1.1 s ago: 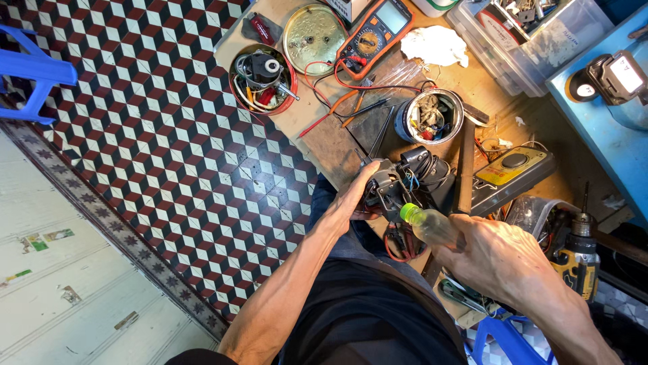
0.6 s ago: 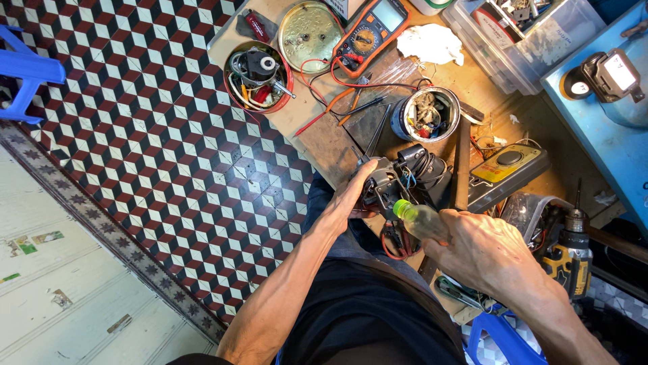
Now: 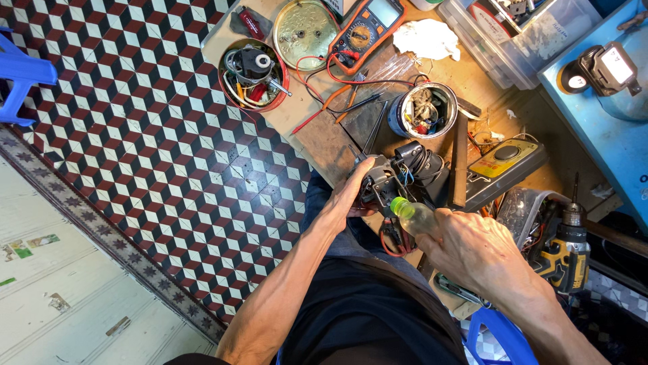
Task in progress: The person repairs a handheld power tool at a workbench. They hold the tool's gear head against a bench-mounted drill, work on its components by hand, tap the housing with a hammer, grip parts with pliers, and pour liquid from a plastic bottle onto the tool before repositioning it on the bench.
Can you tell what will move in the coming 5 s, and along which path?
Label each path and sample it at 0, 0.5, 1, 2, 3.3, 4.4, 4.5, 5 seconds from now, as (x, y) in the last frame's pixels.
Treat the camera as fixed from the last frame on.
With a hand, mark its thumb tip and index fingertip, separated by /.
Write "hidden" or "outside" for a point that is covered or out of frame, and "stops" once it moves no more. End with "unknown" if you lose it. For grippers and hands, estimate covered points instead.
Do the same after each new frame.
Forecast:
clear plastic bottle with green cap: (418, 219) (418, 219) (420, 220) (420, 218) (489, 214) outside stops
black motor assembly with wires: (384, 184) (384, 183) (385, 183) (384, 184) (394, 183) (429, 172) (437, 171) (410, 162)
wooden-handled hammer: (460, 155) (460, 155) (460, 155) (460, 155) (460, 155) (460, 155) (460, 155) (527, 110)
left hand: (369, 158)/(377, 184) (370, 157)/(378, 186) (370, 158)/(379, 185) (370, 158)/(379, 184) (371, 161)/(379, 176) (413, 141)/(418, 167) (421, 143)/(425, 168) (396, 130)/(401, 160)
right hand: (420, 238)/(446, 241) (421, 240)/(446, 242) (417, 238)/(447, 244) (421, 234)/(445, 236) (475, 234)/(498, 194) (489, 204)/(505, 201) (502, 190)/(524, 191) (611, 134)/(619, 136)

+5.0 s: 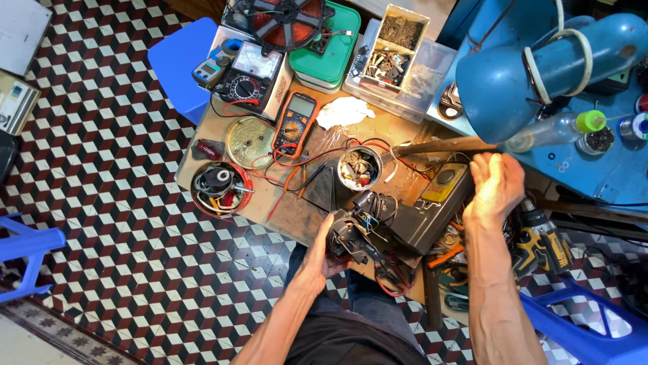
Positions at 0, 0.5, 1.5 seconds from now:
black motor assembly with wires: (353, 235) (360, 233) (358, 221)
wooden-handled hammer: (441, 146) (440, 182) (440, 182)
yellow multimeter in black case: (432, 203) (434, 206) (486, 292)
left hand: (329, 216)/(348, 234) (338, 212)/(357, 230) (343, 196)/(352, 211)
right hand: (492, 158)/(501, 156) (424, 220)/(423, 218) (440, 284)/(459, 282)

